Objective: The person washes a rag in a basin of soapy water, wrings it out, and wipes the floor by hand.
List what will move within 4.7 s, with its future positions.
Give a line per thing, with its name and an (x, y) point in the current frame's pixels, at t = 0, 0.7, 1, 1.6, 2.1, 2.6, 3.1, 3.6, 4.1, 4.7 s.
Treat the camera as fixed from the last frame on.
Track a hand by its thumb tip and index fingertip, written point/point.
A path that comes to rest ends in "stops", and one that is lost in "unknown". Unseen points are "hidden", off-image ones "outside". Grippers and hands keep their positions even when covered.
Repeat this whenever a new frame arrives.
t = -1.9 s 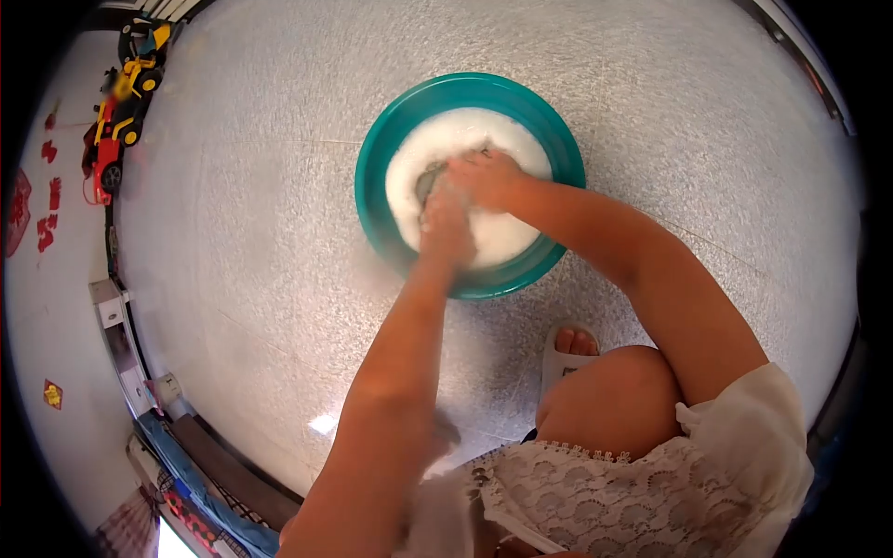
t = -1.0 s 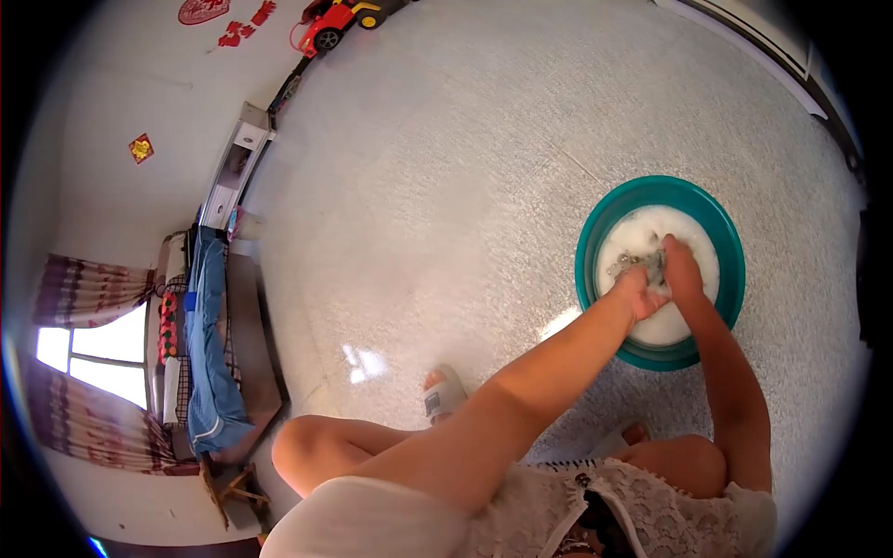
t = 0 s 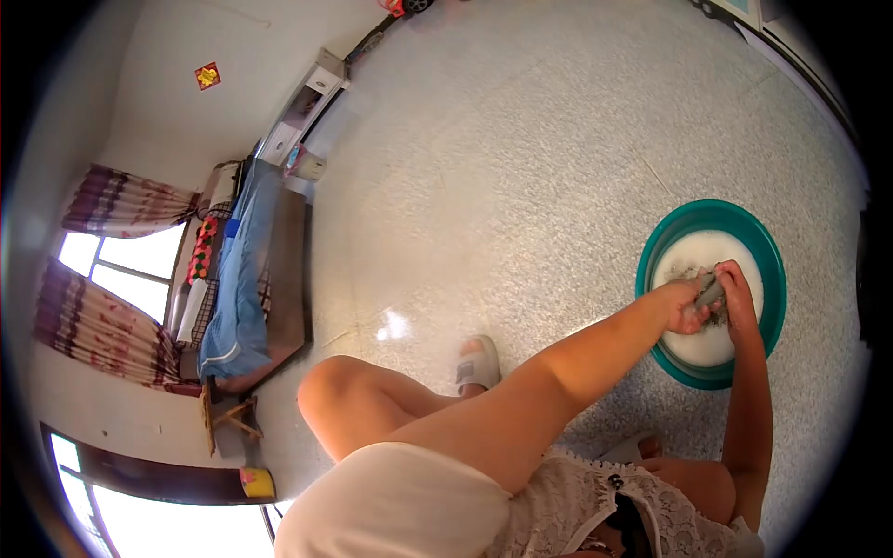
gray-green cleaning rag: (709, 294) (713, 286) (709, 285) (720, 287) (717, 287) (763, 300) (744, 556) hidden hidden hidden
left hand: (704, 272)/(714, 293) (723, 297)/(728, 303) (715, 309)/(715, 307) (728, 302)/(730, 306) (708, 303)/(711, 292) (747, 265)/(767, 254) unknown
right hand: (721, 272)/(716, 270) (719, 265)/(715, 261) (718, 266)/(713, 269) (732, 265)/(727, 259) (725, 265)/(726, 258) (770, 303)/(784, 294) outside/(744, 553) unknown

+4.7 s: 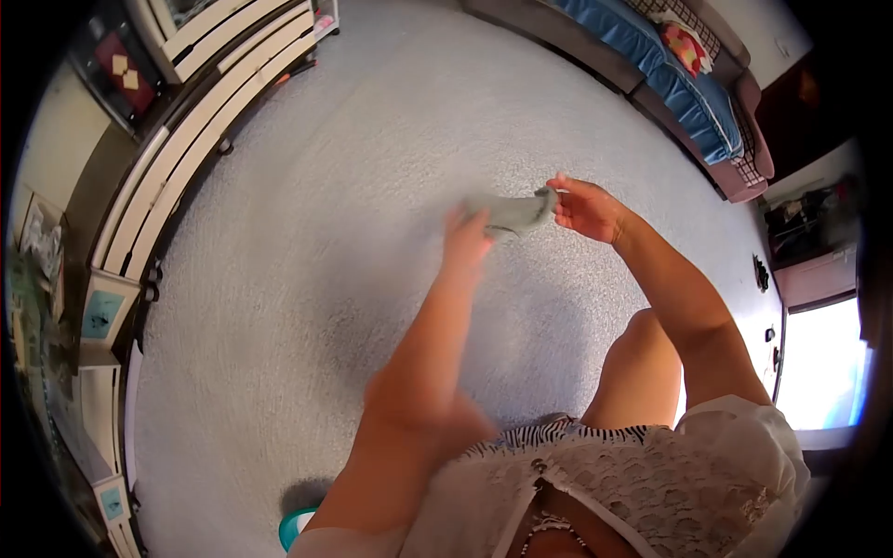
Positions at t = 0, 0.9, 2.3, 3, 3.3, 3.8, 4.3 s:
gray-green cleaning rag: (509, 212) (399, 219) (353, 95) (426, 129) (466, 71) (516, 132) (570, 174)
left hand: (483, 221)/(469, 201) (344, 283)/(330, 273) (393, 209)/(340, 194) (392, 212)/(339, 201) (392, 211)/(339, 200) (381, 218)/(333, 204) (381, 213)/(336, 201)
right hand: (555, 186)/(548, 187) (405, 252)/(396, 230) (347, 109)/(339, 106) (433, 151)/(421, 142) (458, 88)/(457, 77) (512, 152)/(510, 136) (569, 199)/(568, 194)

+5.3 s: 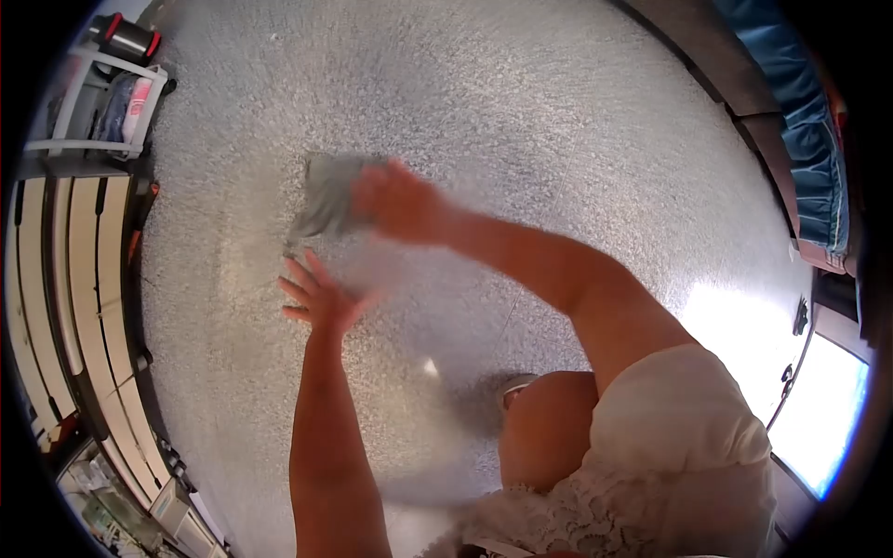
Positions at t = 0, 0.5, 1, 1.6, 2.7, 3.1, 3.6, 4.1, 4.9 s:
gray-green cleaning rag: (342, 194) (432, 64) (402, 58) (254, 18) outside (268, 43) (339, 90) (310, 56) (513, 188)
left hand: (382, 293)/(305, 252) (346, 232)/(274, 190) (307, 176)/(248, 138) (304, 171)/(245, 142) (267, 66)/(229, 66) (259, 66)/(222, 71) (318, 196)/(285, 185) (327, 227)/(294, 212) (357, 259)/(316, 241)
right hand: (374, 233)/(359, 198) (403, 108)/(409, 68) (377, 102)/(372, 74) (264, 34)/(258, 22) outside (291, 48)/(284, 37) (346, 142)/(333, 114) (299, 98)/(295, 70) (488, 270)/(484, 221)

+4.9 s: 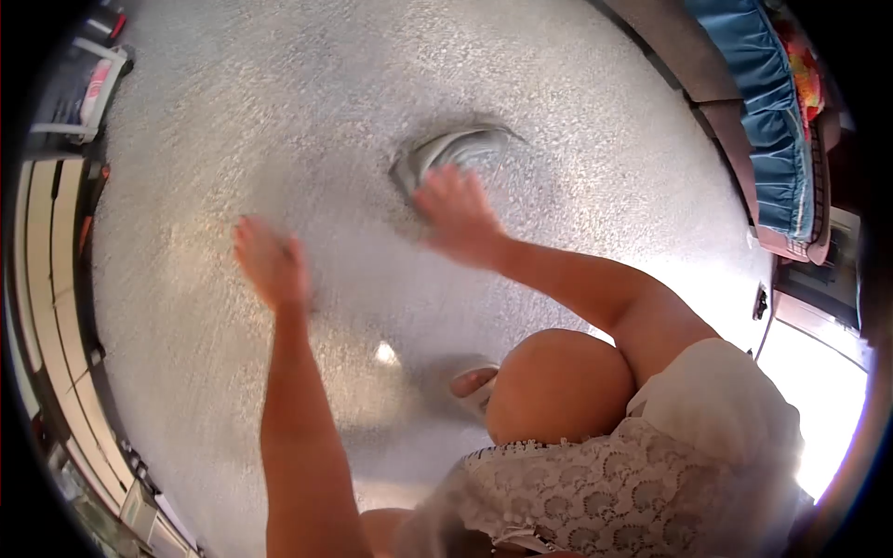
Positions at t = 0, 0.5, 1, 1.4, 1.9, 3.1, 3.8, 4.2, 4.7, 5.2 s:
gray-green cleaning rag: (449, 158) (344, 112) (328, 412) (247, 295) (280, 502) (338, 434) (488, 319) (499, 208) (597, 173) (606, 140)
teal plastic basin: outside outside outside outside outside (353, 543) (367, 458) (402, 357) (450, 280) (451, 280)
left hand: (291, 232)/(251, 215) (382, 405)/(353, 380) (349, 525)/(336, 516) outside/(378, 553) outside (397, 546)/(392, 540) (401, 516)/(389, 501) (429, 445)/(414, 423) (470, 374)/(462, 351) (569, 274)/(557, 255)
right hand: (424, 242)/(420, 192) (329, 185)/(325, 144) (382, 401)/(347, 404) (279, 327)/(259, 288) (335, 509)/(309, 504) (382, 444)/(353, 429) (529, 379)/(498, 368) (504, 260)/(492, 226) (586, 244)/(584, 216) (602, 171)/(604, 145)

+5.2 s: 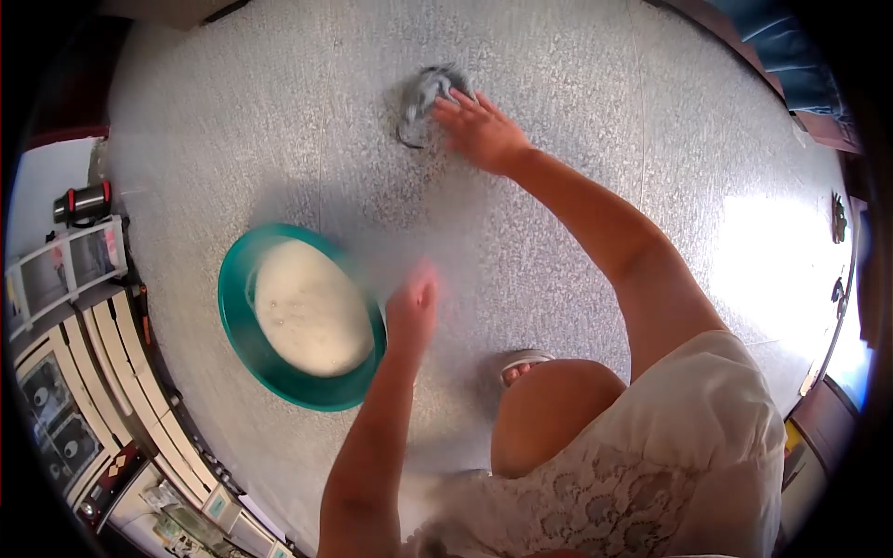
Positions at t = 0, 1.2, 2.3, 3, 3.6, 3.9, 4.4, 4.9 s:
gray-green cleaning rag: (434, 100) outside (549, 61) (413, 156) (661, 168) (621, 218) (603, 155) (437, 324)
left hand: (433, 283)/(421, 261) (416, 199)/(345, 138) (464, 274)/(425, 197) (447, 319)/(437, 295) (442, 316)/(438, 296) (438, 318)/(435, 296) (438, 320)/(431, 300) (415, 312)/(436, 303)
right hand: (447, 140)/(436, 108) (339, 39)/(332, 23) (549, 116)/(531, 92) (424, 208)/(410, 193) (684, 187)/(681, 163) (605, 233)/(596, 217) (616, 158)/(611, 136) (432, 338)/(419, 314)

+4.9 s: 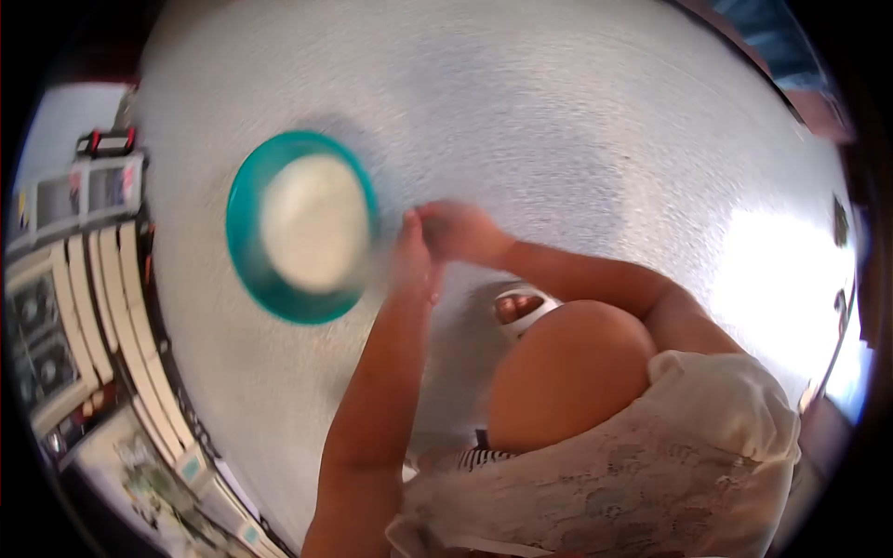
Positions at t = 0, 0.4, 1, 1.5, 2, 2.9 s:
gray-green cleaning rag: (431, 227) (293, 231) (320, 236) (324, 229) (318, 232) (303, 202)
left hand: (411, 214)/(432, 210) (278, 255)/(261, 242) (321, 268)/(303, 252) (330, 264)/(308, 248) (340, 276)/(338, 273) (287, 261)/(290, 219)
right hand: (424, 236)/(415, 214) (309, 181)/(296, 178) (395, 193)/(393, 190) (357, 195)/(350, 191) (340, 237)/(334, 229) (281, 250)/(285, 248)

